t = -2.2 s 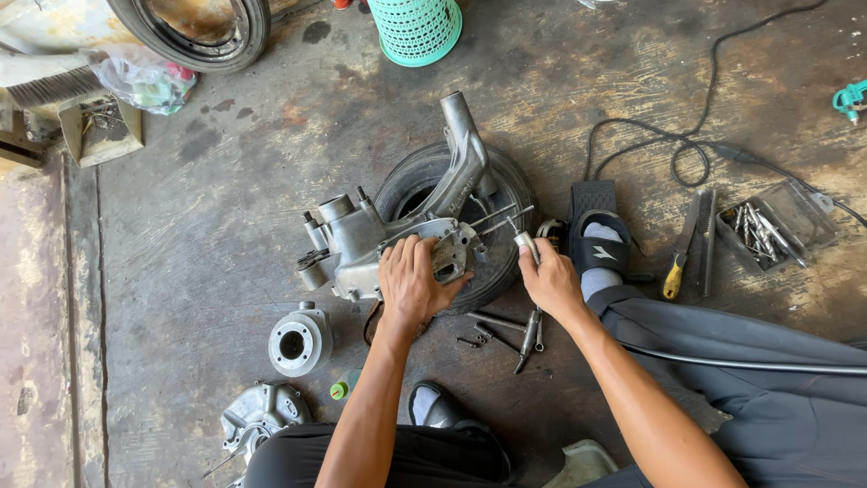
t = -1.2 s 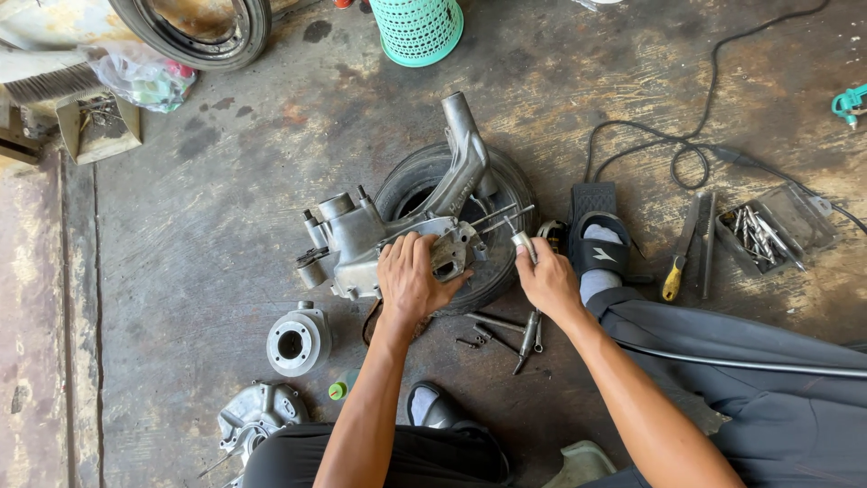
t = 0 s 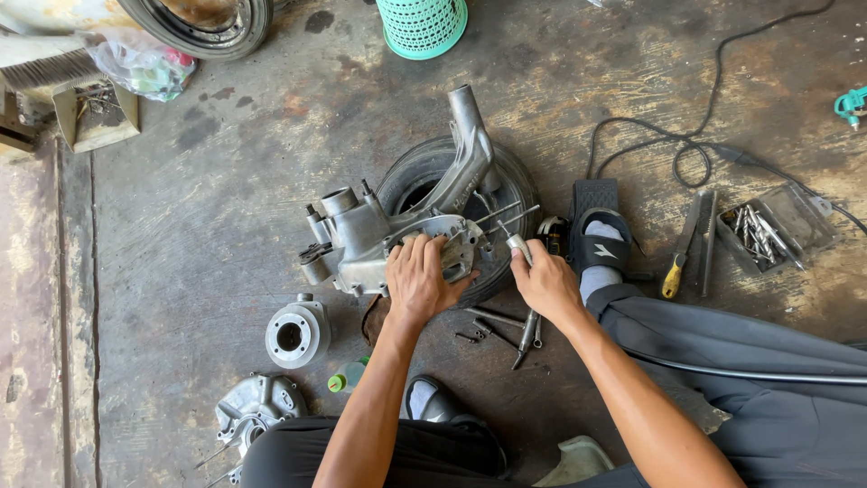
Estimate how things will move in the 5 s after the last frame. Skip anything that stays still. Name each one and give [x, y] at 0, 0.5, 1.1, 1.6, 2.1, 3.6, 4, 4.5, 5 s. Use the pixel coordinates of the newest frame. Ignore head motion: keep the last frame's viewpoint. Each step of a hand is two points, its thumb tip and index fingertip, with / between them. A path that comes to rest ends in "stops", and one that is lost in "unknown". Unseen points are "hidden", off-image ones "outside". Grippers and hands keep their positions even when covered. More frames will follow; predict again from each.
silver engine crankcase with long arm and studs: [405, 230] [405, 231] [405, 231] [407, 229] [423, 245] stops
silver rotary grinder handpiece with flexible shaft: [519, 245] [523, 245] [519, 248] [519, 246] [546, 222] [526, 237] stops
left hand: [475, 272]/[446, 240] [474, 270]/[446, 241] [474, 270]/[446, 242] [475, 270]/[444, 241] [463, 277]/[425, 236] stops
right hand: [517, 253]/[522, 257] [519, 252]/[525, 259] [516, 255]/[521, 261] [514, 255]/[518, 259] [545, 231]/[543, 229] [524, 245]/[525, 249] [522, 246]/[524, 250] stops

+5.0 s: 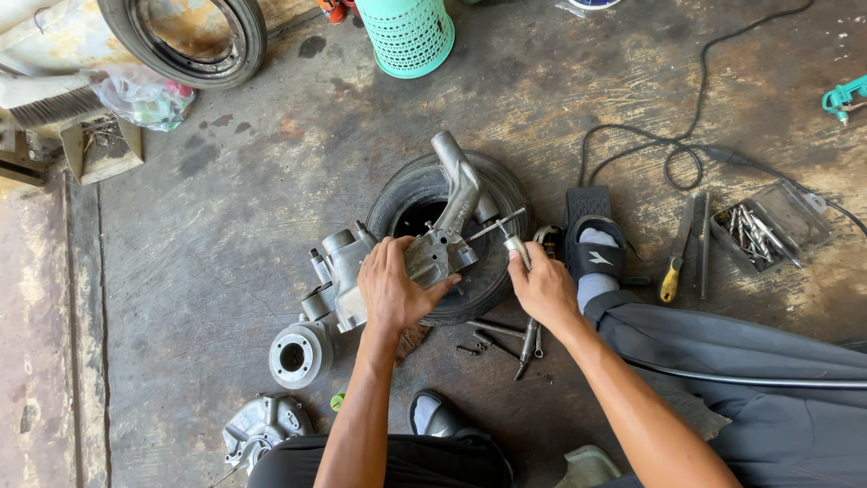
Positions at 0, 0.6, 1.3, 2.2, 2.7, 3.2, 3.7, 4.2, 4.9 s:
silver rotary grinder handpiece with flexible shaft: [516, 248] [510, 253] [522, 244] [524, 243] [523, 242] [502, 253] [519, 243] [504, 236] [502, 235]
left hand: [455, 281]/[413, 245] [457, 279]/[415, 243] [455, 280]/[414, 244] [456, 279]/[413, 242] [455, 276]/[413, 240] [455, 274]/[412, 238] [439, 278]/[391, 241] [427, 272]/[383, 238] [426, 269]/[383, 237]
right hand: [512, 255]/[516, 259] [506, 260]/[510, 264] [518, 254]/[522, 257] [520, 252]/[524, 255] [516, 253]/[519, 256] [497, 262]/[501, 263] [515, 254]/[518, 250] [502, 242]/[506, 233] [498, 243]/[502, 236]

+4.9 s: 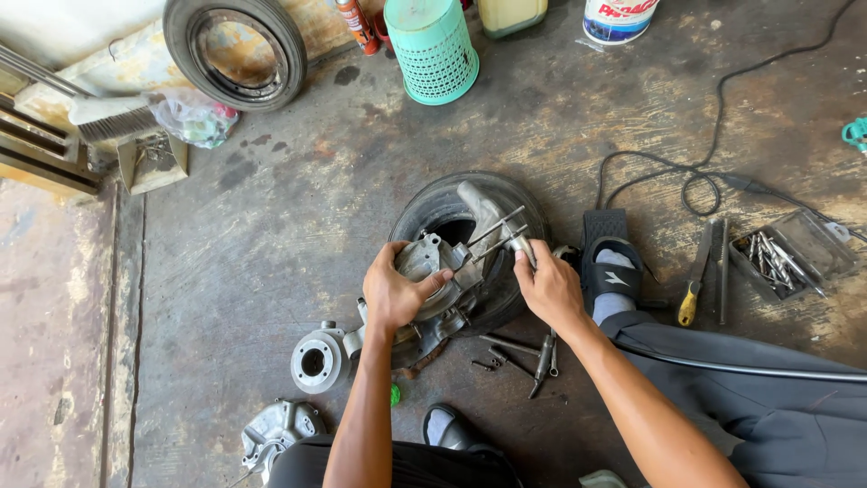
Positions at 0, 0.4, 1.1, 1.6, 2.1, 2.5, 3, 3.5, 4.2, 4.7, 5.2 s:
silver rotary grinder handpiece with flexible shaft: [523, 248] [523, 245] [521, 247] [522, 247] [519, 247] [517, 246] [515, 249] [508, 253] [510, 253] [497, 263] [498, 260]
right hand: [519, 255]/[523, 250] [521, 252]/[525, 248] [519, 254]/[521, 253] [520, 254]/[522, 254] [519, 255]/[521, 253] [515, 255]/[518, 254] [513, 256]/[515, 256] [507, 260]/[507, 260] [508, 260]/[510, 258] [492, 269]/[498, 274] [493, 265]/[500, 273]

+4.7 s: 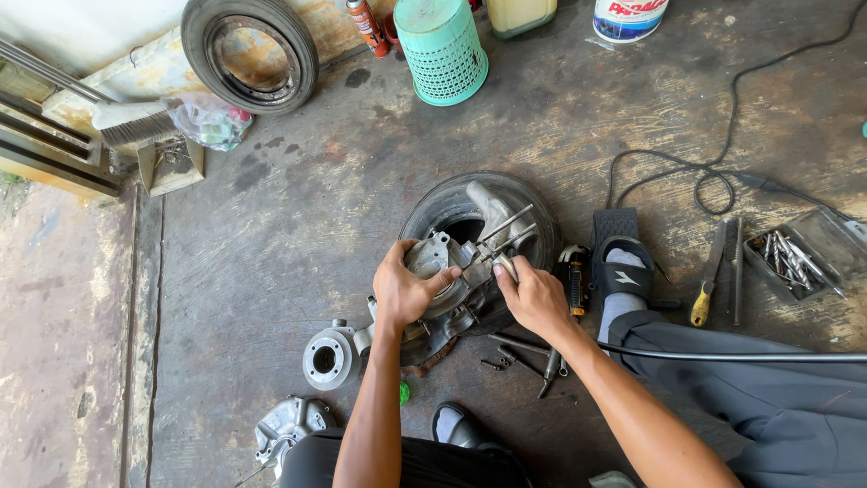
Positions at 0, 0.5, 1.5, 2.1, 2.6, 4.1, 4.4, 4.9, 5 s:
silver rotary grinder handpiece with flexible shaft: [505, 264] [507, 262] [519, 253] [513, 256] [526, 248] [519, 251] stops
right hand: [500, 270]/[507, 275] [502, 266]/[509, 274] [514, 254]/[520, 265] [507, 261]/[514, 269] [521, 251]/[527, 262] [514, 254]/[520, 266] [511, 257]/[517, 267] stops

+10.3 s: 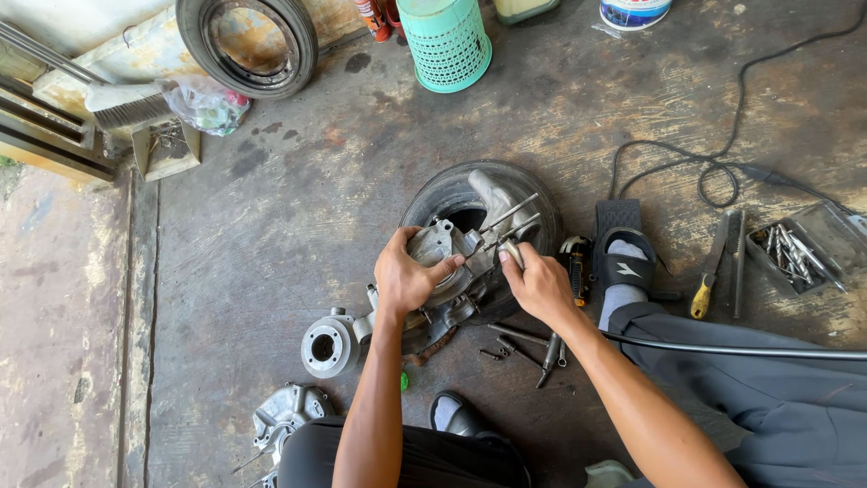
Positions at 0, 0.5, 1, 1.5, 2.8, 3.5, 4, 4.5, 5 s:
silver rotary grinder handpiece with flexible shaft: [511, 251] [518, 244] [519, 244] [529, 236] [536, 235] [531, 236] stops
right hand: [505, 255]/[511, 263] [513, 248]/[520, 257] [515, 248]/[521, 256] [525, 240]/[531, 251] [531, 237]/[538, 247] [525, 241]/[532, 249] stops

